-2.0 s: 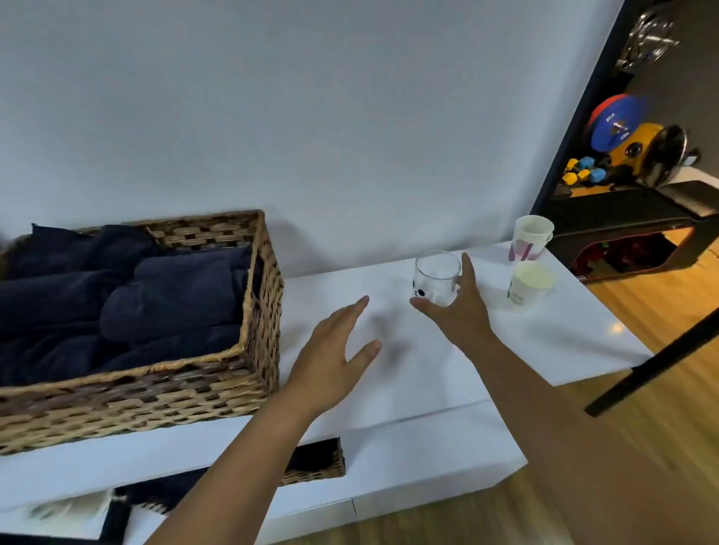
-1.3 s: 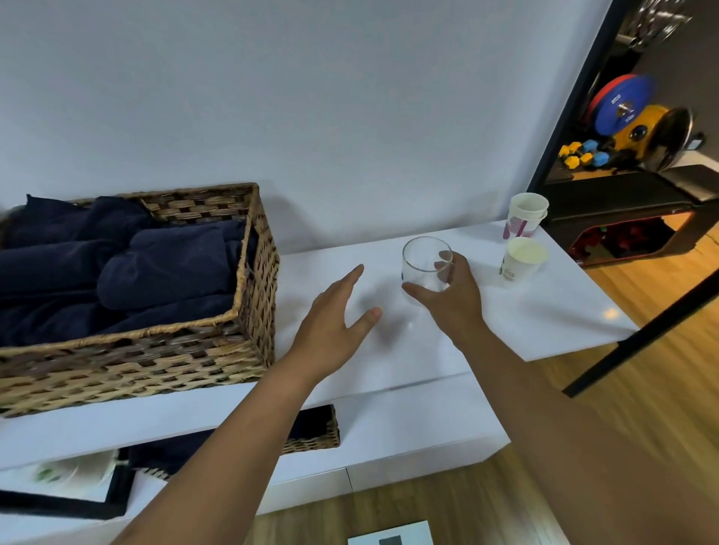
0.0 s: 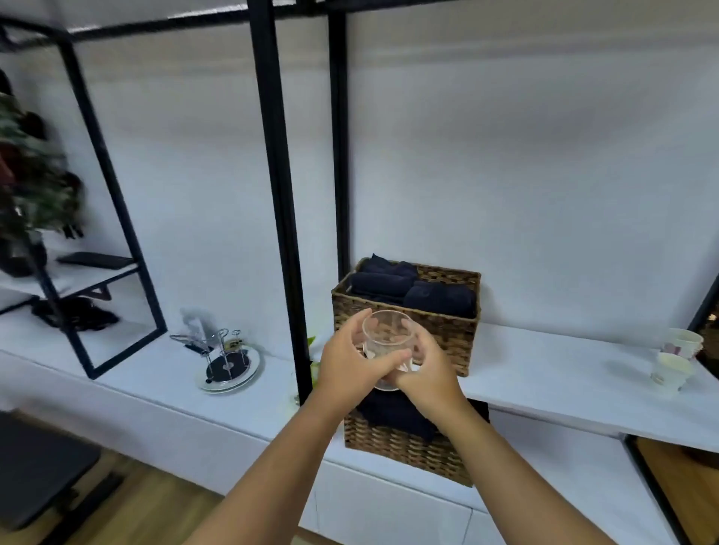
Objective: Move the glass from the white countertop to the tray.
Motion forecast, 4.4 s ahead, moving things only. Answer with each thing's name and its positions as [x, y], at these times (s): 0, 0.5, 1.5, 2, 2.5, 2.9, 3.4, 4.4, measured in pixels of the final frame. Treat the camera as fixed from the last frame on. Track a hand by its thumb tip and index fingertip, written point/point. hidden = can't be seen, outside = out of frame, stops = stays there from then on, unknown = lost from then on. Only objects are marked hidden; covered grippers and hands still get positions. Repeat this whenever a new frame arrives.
clear drinking glass: [389, 346] [229, 331] [169, 289] [170, 285] [177, 314] [188, 327] [197, 341] [206, 351]
left hand: [408, 356]/[379, 313] [233, 335]/[215, 300] [171, 287]/[150, 262] [156, 283]/[155, 262] [158, 307]/[164, 294] [167, 339]/[175, 319] [183, 336]/[188, 331] [198, 353]/[204, 352]
right hand: [374, 372]/[394, 322] [216, 362]/[255, 328] [185, 288]/[173, 296] [189, 284]/[190, 291] [179, 303]/[207, 299] [180, 333]/[204, 312] [189, 349]/[211, 328] [198, 361]/[218, 335]

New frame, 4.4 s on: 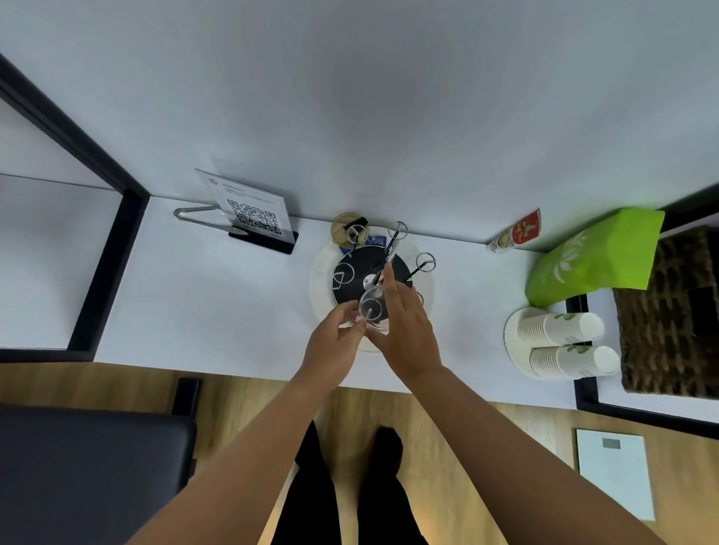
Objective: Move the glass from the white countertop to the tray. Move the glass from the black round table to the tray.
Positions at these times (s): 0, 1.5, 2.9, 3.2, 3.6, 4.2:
right hand: [362, 327]/[391, 266] [386, 333]/[403, 273] unknown

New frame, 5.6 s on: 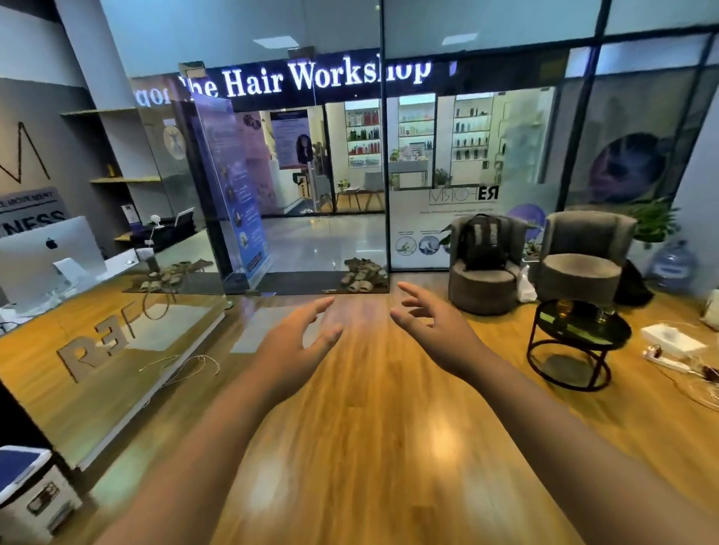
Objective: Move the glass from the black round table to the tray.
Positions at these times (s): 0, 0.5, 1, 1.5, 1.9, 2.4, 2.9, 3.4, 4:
left hand: [340, 324]/[334, 293] [403, 241]/[396, 226] [411, 209]/[409, 200] [426, 197]/[427, 190] [449, 188]/[449, 182] [473, 185]/[474, 179] [491, 181]/[496, 176] [522, 183]/[529, 179] [566, 190]/[579, 188]
right hand: [394, 309]/[400, 281] [434, 235]/[438, 218] [434, 209]/[441, 198] [445, 199]/[453, 192] [468, 189]/[475, 185] [492, 187]/[501, 183] [508, 187]/[522, 182] [541, 192]/[560, 186] [575, 202]/[596, 198]

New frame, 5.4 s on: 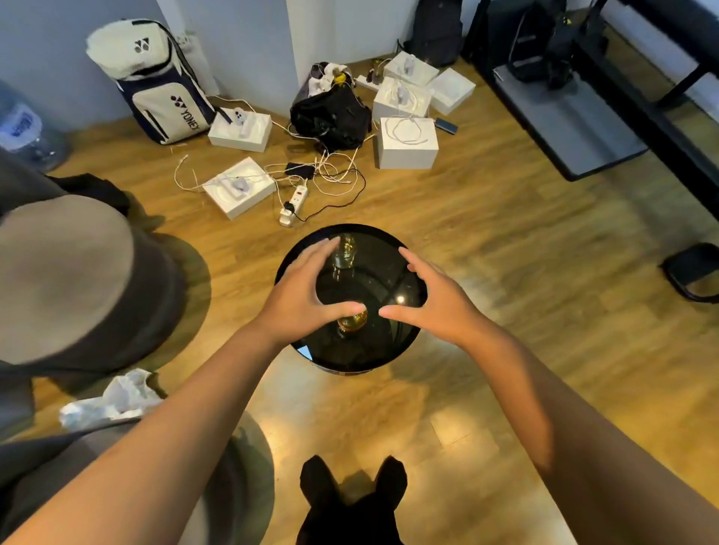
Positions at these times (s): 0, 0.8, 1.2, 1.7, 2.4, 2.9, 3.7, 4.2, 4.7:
amber glass with brown band: [352, 319] [352, 319] [352, 319] [353, 314] [406, 257] [701, 176] hidden hidden hidden
left hand: [365, 302]/[340, 236] [363, 335]/[341, 287] [368, 332]/[341, 293] [369, 327]/[350, 298] [431, 291]/[413, 228] outside unknown
right hand: [380, 309]/[400, 245] [369, 337]/[384, 286] [368, 341]/[382, 294] [375, 336]/[391, 294] [395, 293]/[422, 248] [637, 238]/outside unknown

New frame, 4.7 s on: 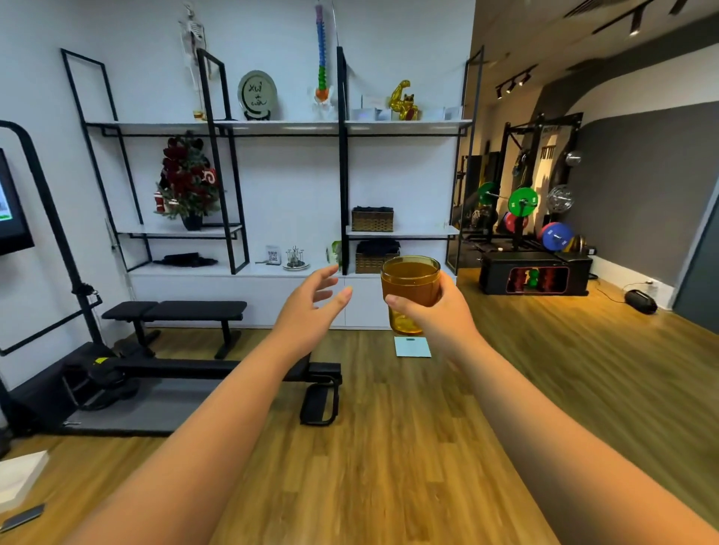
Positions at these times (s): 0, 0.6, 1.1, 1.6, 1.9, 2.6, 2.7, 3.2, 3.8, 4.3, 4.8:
amber glass with brown band: [410, 293] [396, 255] [409, 228] [412, 213] [405, 204] [404, 201] [404, 198] [389, 201] [355, 200] [336, 200] [317, 202]
left hand: [348, 284]/[336, 262] [356, 250]/[352, 240] [381, 219]/[376, 213] [390, 210]/[385, 205] [384, 204]/[382, 199] [388, 201]/[385, 197] [387, 199]/[384, 196] [374, 201]/[370, 198] [343, 197]/[340, 194] [329, 191]/[327, 191] [320, 197]/[311, 196]
right hand: [387, 292]/[414, 268] [379, 252]/[402, 241] [398, 227]/[413, 218] [403, 212]/[415, 204] [397, 204]/[408, 198] [398, 199]/[406, 195] [398, 198]/[405, 194] [384, 201]/[388, 198] [350, 200]/[354, 198] [332, 201]/[334, 199] [314, 204]/[313, 202]

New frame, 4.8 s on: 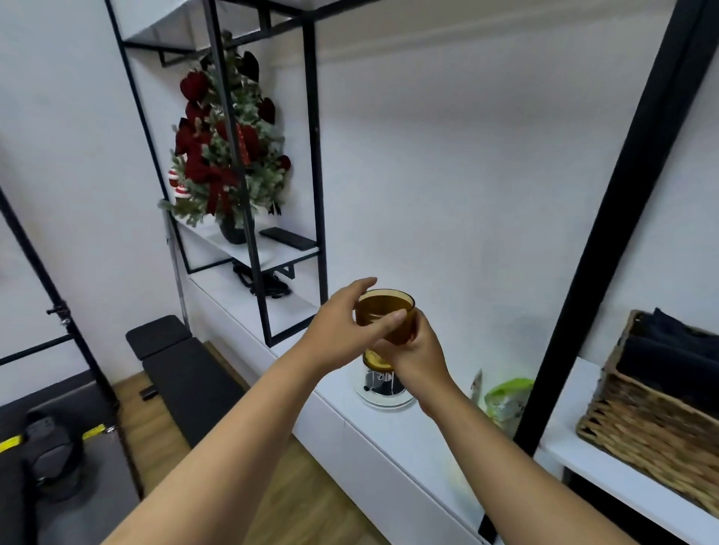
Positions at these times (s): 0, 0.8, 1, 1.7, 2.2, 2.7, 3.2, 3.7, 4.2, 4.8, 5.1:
amber glass with brown band: [384, 326] [351, 258] [354, 255] [358, 291] [364, 322] [363, 339] [367, 345] [367, 350] [366, 351] [368, 353] [366, 347]
left hand: [400, 311]/[376, 277] [352, 239]/[349, 230] [352, 239]/[348, 229] [345, 303]/[345, 288] [348, 340]/[349, 331] [350, 348]/[353, 342] [361, 344]/[365, 341] [365, 349]/[369, 347] [365, 351]/[367, 349] [364, 348]/[366, 347] [365, 344]/[367, 340]
right hand: [363, 335]/[383, 306] [350, 262]/[365, 265] [354, 257]/[363, 264] [351, 292]/[371, 280] [356, 328]/[372, 313] [355, 343]/[372, 331] [363, 351]/[376, 341] [368, 353]/[377, 347] [361, 354]/[374, 340] [379, 357]/[395, 350] [380, 359]/[396, 350]

